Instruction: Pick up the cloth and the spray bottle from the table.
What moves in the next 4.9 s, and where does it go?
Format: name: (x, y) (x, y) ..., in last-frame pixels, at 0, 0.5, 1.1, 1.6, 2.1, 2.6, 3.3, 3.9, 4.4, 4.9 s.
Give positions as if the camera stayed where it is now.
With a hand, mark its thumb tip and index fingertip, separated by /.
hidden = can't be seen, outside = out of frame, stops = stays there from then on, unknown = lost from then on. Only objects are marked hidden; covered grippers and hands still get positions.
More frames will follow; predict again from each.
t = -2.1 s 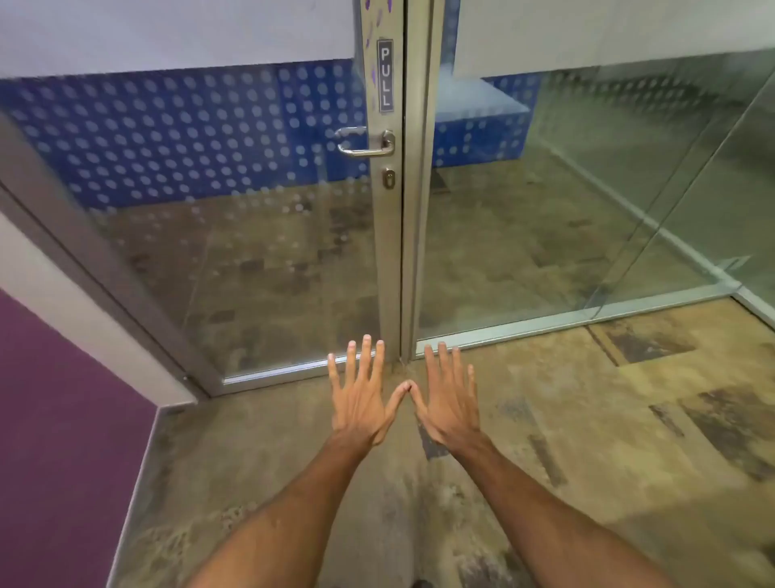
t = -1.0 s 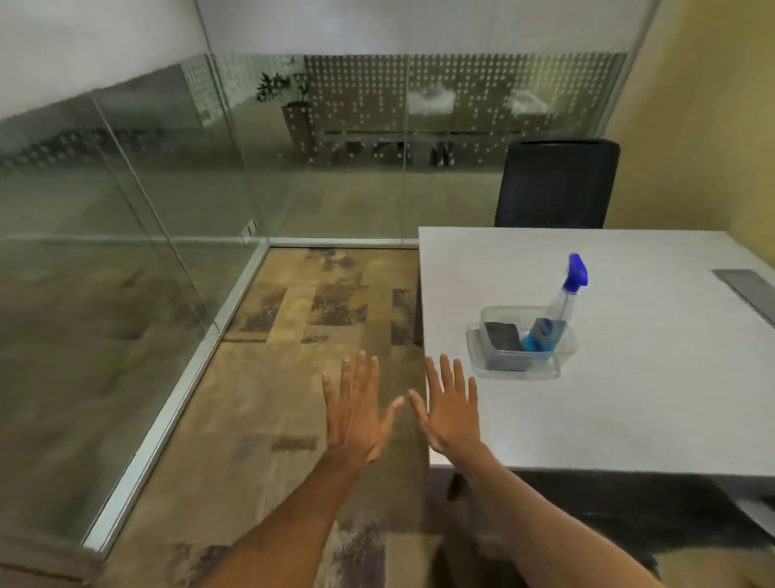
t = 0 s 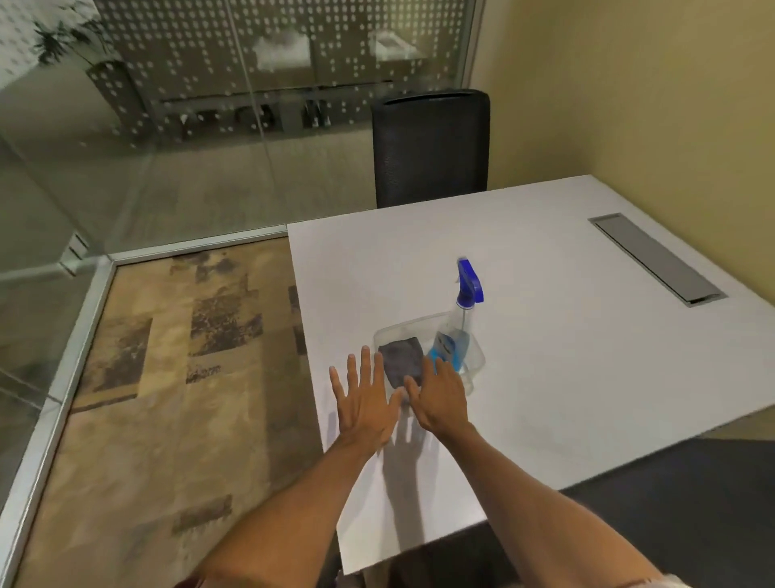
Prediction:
gray microfiber cloth: (402, 359) (403, 355) (405, 357) (404, 349) (377, 315) (371, 324) (358, 313) (360, 286) (366, 252) (383, 216)
left hand: (404, 382)/(376, 346) (406, 378)/(386, 342) (409, 378)/(391, 346) (387, 335)/(398, 336) (350, 291)/(356, 305) (350, 284)/(345, 288) (355, 266)/(361, 266) (355, 234)/(364, 227) (371, 198)/(376, 191) (368, 151)/(373, 145)
right hand: (407, 372)/(423, 358) (402, 361)/(411, 352) (414, 364)/(418, 362) (391, 310)/(402, 314) (396, 293)/(386, 277) (377, 289)/(384, 280) (359, 284)/(354, 274) (374, 269)/(369, 262) (491, 234)/(490, 228) (445, 315)/(465, 290)

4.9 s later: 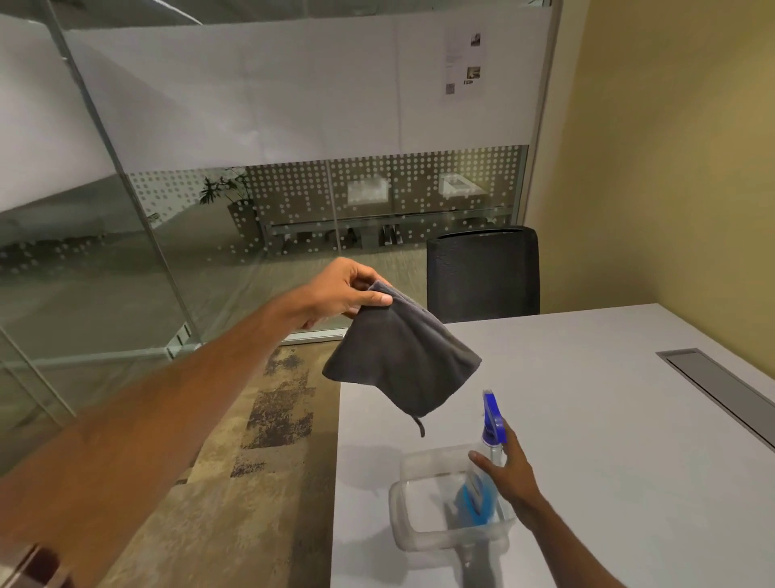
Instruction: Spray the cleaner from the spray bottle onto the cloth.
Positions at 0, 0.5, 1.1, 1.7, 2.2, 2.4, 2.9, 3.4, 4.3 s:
gray microfiber cloth: (402, 352) (378, 325) (378, 288) (369, 284) (371, 293) (371, 296) (374, 297) (380, 343) (379, 428)
spray bottle with blue nozzle: (484, 470) (482, 449) (430, 449) (417, 444) (426, 429) (435, 431) (458, 444) (468, 441) (481, 468)
left hand: (388, 301)/(393, 297) (369, 273)/(374, 267) (369, 234)/(375, 227) (362, 232)/(367, 225) (369, 242)/(375, 236) (373, 245)/(379, 240) (371, 246)/(377, 242) (378, 294)/(382, 290) (376, 388)/(378, 384)
right hand: (469, 451)/(495, 425) (470, 412)/(481, 396) (401, 375)/(413, 362) (383, 364)/(394, 367) (393, 348)/(403, 354) (406, 351)/(418, 354) (422, 370)/(438, 377) (447, 396)/(465, 381) (459, 444)/(464, 430)

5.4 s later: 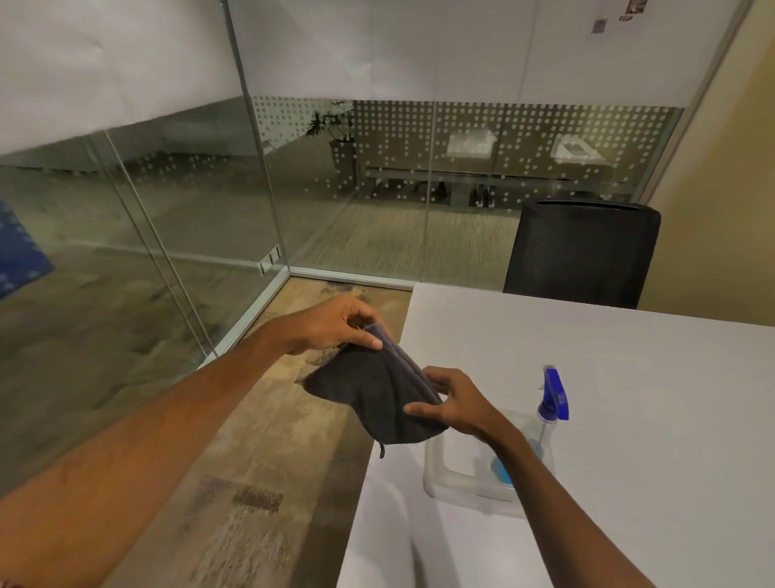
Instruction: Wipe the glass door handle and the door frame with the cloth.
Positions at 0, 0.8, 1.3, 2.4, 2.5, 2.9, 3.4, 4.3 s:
gray microfiber cloth: (377, 388) (76, 463) outside outside outside outside outside outside
left hand: (380, 343)/(393, 339) outside/(67, 438) outside outside outside outside outside unknown
right hand: (404, 401)/(405, 382) (69, 435)/(81, 419) outside outside outside outside outside outside

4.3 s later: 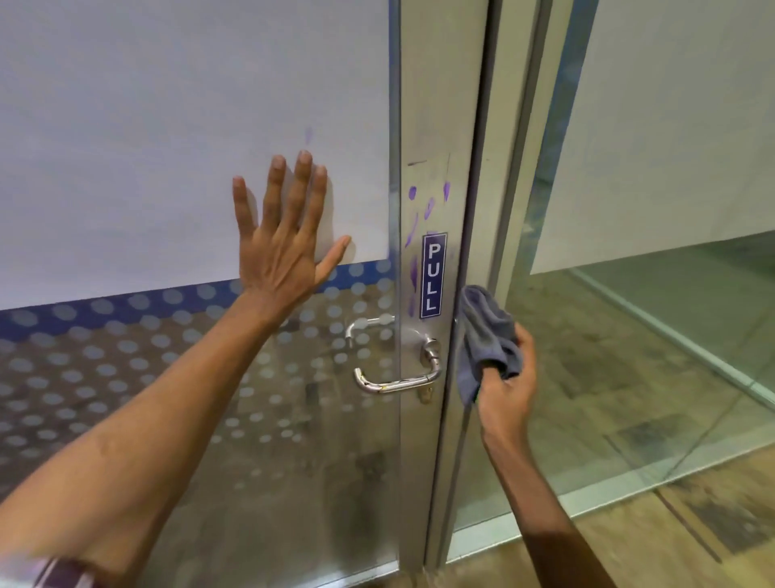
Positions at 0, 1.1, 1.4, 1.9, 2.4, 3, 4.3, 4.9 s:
gray microfiber cloth: (486, 339) (403, 389) (404, 390) (433, 385) (430, 384) (440, 378) (362, 401) (449, 367)
right hand: (477, 354)/(494, 320) (384, 422)/(365, 368) (373, 413)/(359, 357) (418, 413)/(400, 360) (447, 400)/(441, 353) (445, 377)/(440, 362) (398, 394)/(375, 378) (443, 371)/(447, 350)

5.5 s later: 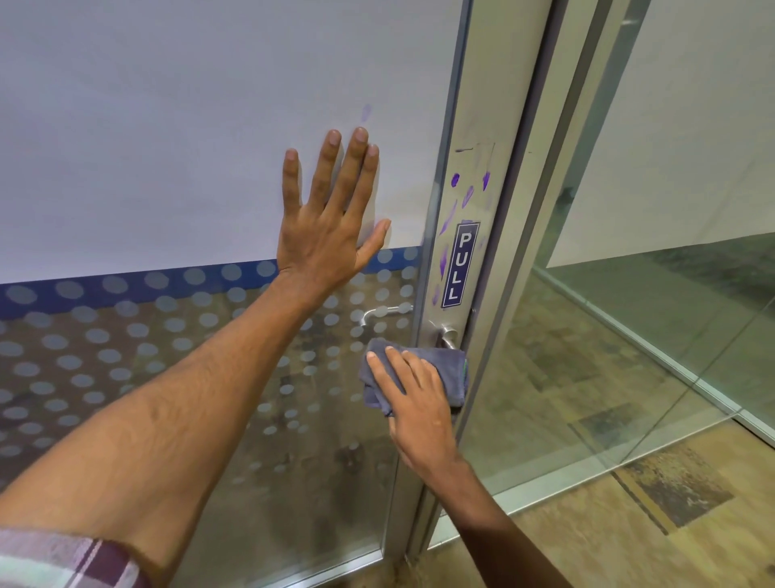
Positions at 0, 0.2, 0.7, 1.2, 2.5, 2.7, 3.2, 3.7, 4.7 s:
gray microfiber cloth: (418, 375) (454, 371) (449, 377) (439, 393) (415, 372) (495, 255) (462, 228) (459, 201) (464, 185)
right hand: (392, 408)/(380, 354) (440, 402)/(429, 348) (462, 363)/(454, 358) (463, 364)/(458, 358) (442, 345)/(442, 326) (489, 245)/(520, 213) (422, 242)/(482, 204) (427, 228)/(467, 169) (433, 200)/(486, 151)

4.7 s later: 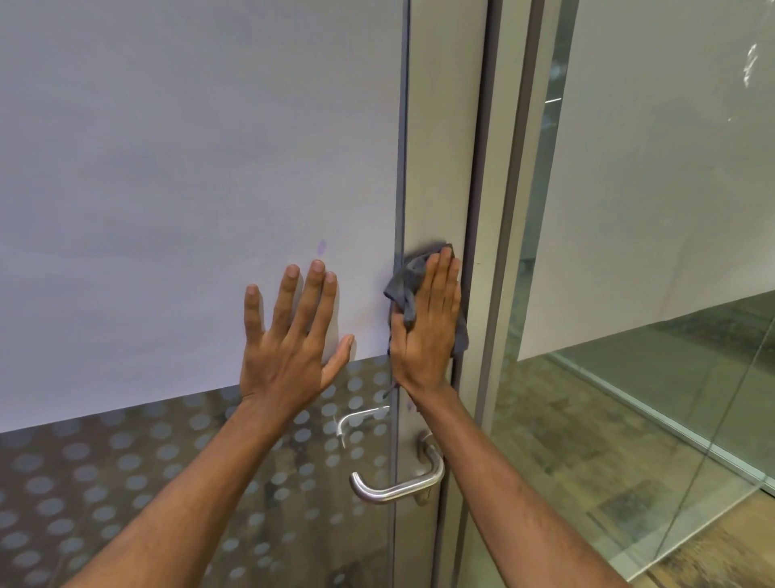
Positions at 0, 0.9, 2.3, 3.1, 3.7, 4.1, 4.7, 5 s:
gray microfiber cloth: (421, 296) (423, 407) (437, 370) (420, 413) (419, 312) (426, 347) (428, 447) (448, 498)
right hand: (395, 311)/(438, 265) (415, 426)/(445, 372) (452, 397)/(449, 355) (419, 425)/(406, 411) (431, 329)/(429, 293) (430, 371)/(425, 329) (444, 460)/(421, 437) (449, 478)/(443, 452)

